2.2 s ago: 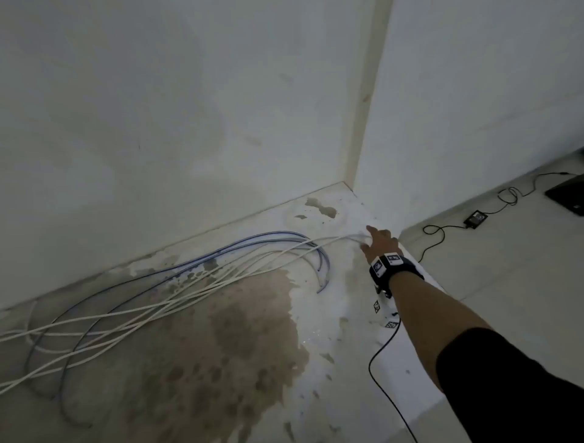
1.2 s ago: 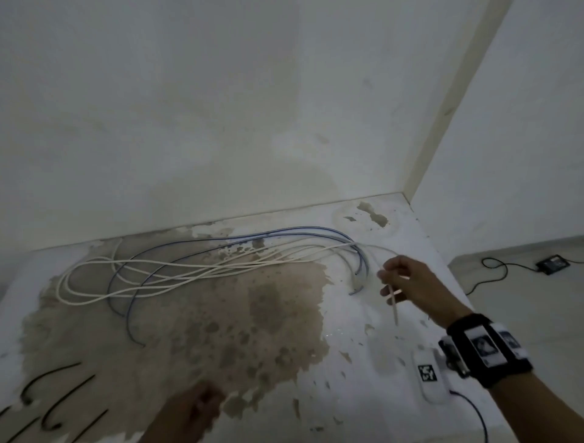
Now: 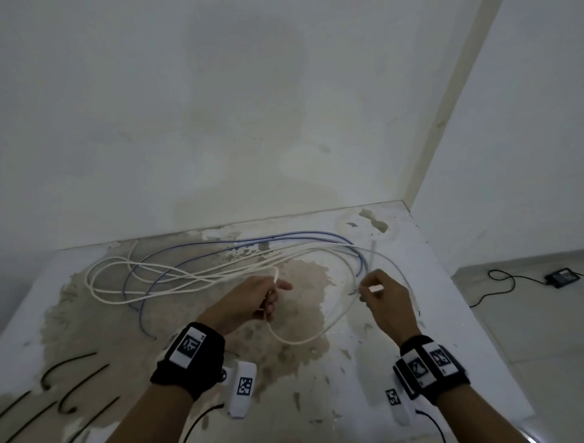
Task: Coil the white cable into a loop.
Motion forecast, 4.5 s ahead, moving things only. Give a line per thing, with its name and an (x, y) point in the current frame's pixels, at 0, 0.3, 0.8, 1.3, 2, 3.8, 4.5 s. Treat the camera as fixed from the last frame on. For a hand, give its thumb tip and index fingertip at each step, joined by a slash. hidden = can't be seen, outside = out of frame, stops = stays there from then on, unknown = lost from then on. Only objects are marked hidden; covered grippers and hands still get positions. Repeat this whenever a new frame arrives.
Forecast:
white cable: (274, 288) (267, 302) (253, 286) (262, 305) (236, 290) (102, 229) (226, 247)
left hand: (273, 282)/(291, 289) (269, 277)/(287, 294) (246, 238)/(261, 236) (230, 276)/(249, 282) (234, 264)/(239, 279) (21, 187)/(20, 195) (209, 217)/(204, 233)
right hand: (362, 287)/(363, 288) (312, 277)/(304, 278) (258, 350)/(248, 351) (348, 285)/(338, 270) (257, 278)/(259, 284) (282, 221)/(293, 244) (232, 252)/(219, 280)

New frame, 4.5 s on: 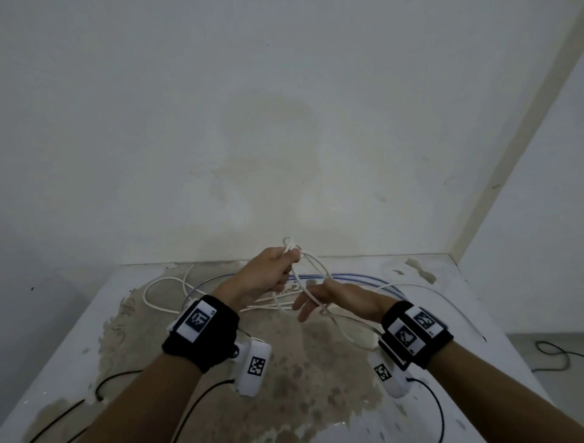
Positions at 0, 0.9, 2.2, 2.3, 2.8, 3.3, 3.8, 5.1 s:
white cable: (308, 279) (247, 257) (241, 257) (240, 252) (246, 222) (251, 274) (285, 258) (282, 280)
left hand: (295, 250)/(292, 263) (195, 219)/(195, 228) (209, 212)/(196, 223) (213, 204)/(200, 218) (191, 179)/(187, 191) (244, 222)/(249, 236) (262, 227)/(271, 237) (273, 252)/(281, 276)
right hand: (313, 284)/(298, 309) (336, 316)/(348, 338) (279, 275)/(276, 245) (256, 276)/(253, 252) (263, 249)/(262, 255) (285, 289)/(270, 291) (308, 253)/(304, 239) (299, 280)/(307, 308)

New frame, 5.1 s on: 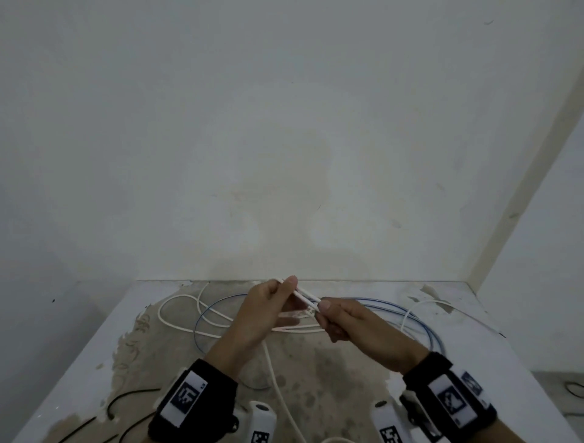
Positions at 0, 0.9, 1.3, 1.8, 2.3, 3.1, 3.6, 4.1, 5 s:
white cable: (303, 303) (301, 292) (267, 316) (314, 329) (317, 319) (314, 345) (323, 323) (314, 328) (272, 290)
left hand: (295, 275)/(301, 299) (289, 248)/(297, 260) (251, 259)/(257, 258) (303, 301)/(310, 305) (308, 293)/(310, 293) (308, 316)/(315, 331) (311, 299)/(316, 306) (303, 290)/(308, 297) (250, 260)/(249, 263)
right hand: (320, 304)/(328, 333) (310, 312)/(305, 308) (349, 394)/(350, 418) (366, 290)/(353, 298) (321, 359)/(309, 363) (365, 307)/(357, 319) (330, 363)/(330, 359) (335, 371)/(333, 382) (342, 398)/(359, 440)

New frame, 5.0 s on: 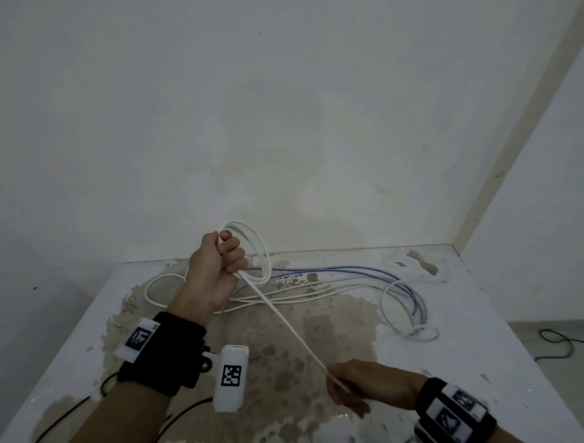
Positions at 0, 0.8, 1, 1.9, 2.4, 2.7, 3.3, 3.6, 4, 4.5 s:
white cable: (250, 265) (301, 314) (302, 300) (282, 322) (298, 305) (302, 294) (323, 321) (323, 314) (332, 327) (337, 331)
left hand: (226, 235)/(223, 238) (290, 285)/(297, 295) (291, 271)/(305, 282) (277, 292)/(276, 301) (294, 272)/(305, 289) (285, 261)/(287, 270) (312, 283)/(299, 299) (300, 275)/(309, 290) (315, 276)/(328, 291) (329, 272)/(342, 306)
right hand: (325, 364)/(342, 401) (351, 272)/(348, 280) (308, 319)/(294, 309) (382, 292)/(378, 304) (308, 315)/(311, 314) (318, 369)/(313, 370) (362, 304)/(361, 282) (365, 290)/(354, 269) (367, 293)/(360, 270) (368, 298)/(347, 281)

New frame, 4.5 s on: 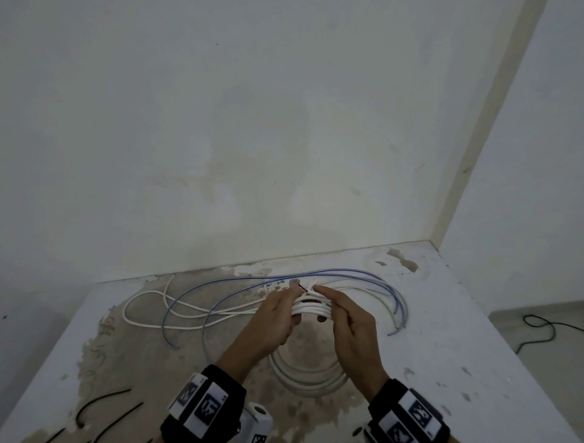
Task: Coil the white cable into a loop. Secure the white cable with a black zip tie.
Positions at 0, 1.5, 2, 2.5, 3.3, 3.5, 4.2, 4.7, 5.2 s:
white cable: (308, 340) (267, 416) (217, 426) (226, 432) (250, 382) (261, 377) (257, 399) (255, 410) (250, 413)
black zip tie: hidden outside outside outside (218, 399) (215, 400) (220, 389) (218, 388) (207, 390)
left hand: (297, 281)/(310, 314) (260, 361)/(275, 362) (141, 428)/(148, 420) outside (235, 390)/(247, 392) (233, 376)/(251, 378) (251, 370)/(259, 355) (240, 369)/(255, 361) (231, 371)/(250, 357)
right hand: (338, 304)/(317, 288) (279, 352)/(274, 395) (225, 390)/(234, 425) (226, 399)/(235, 433) (248, 384)/(237, 399) (263, 376)/(249, 377) (265, 368)/(260, 352) (270, 364)/(263, 343) (268, 360)/(253, 347)

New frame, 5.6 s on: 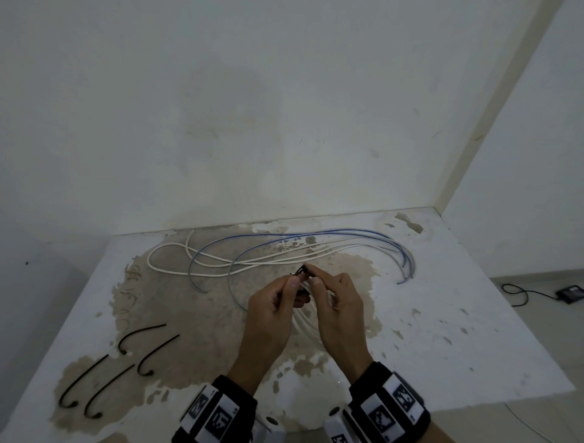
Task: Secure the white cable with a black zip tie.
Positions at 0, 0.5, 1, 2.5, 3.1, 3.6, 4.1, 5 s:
white cable: (308, 315) (307, 317) (307, 320) (310, 339) (308, 343) (308, 346) (308, 353) (310, 347)
black zip tie: (303, 272) (302, 277) (304, 277) (307, 293) (306, 300) (305, 312) (305, 316) (315, 302)
left hand: (292, 282)/(307, 275) (290, 286)/(304, 277) (296, 287)/(310, 279) (306, 292)/(313, 306) (306, 296)/(310, 305) (304, 303)/(304, 314) (303, 299)/(304, 300) (304, 285)/(310, 274)
right hand: (316, 280)/(310, 264) (318, 282)/(309, 266) (319, 284)/(310, 268) (318, 299)/(307, 284) (317, 304)/(307, 287) (314, 306)/(307, 291) (315, 307)/(304, 293) (327, 298)/(314, 301)

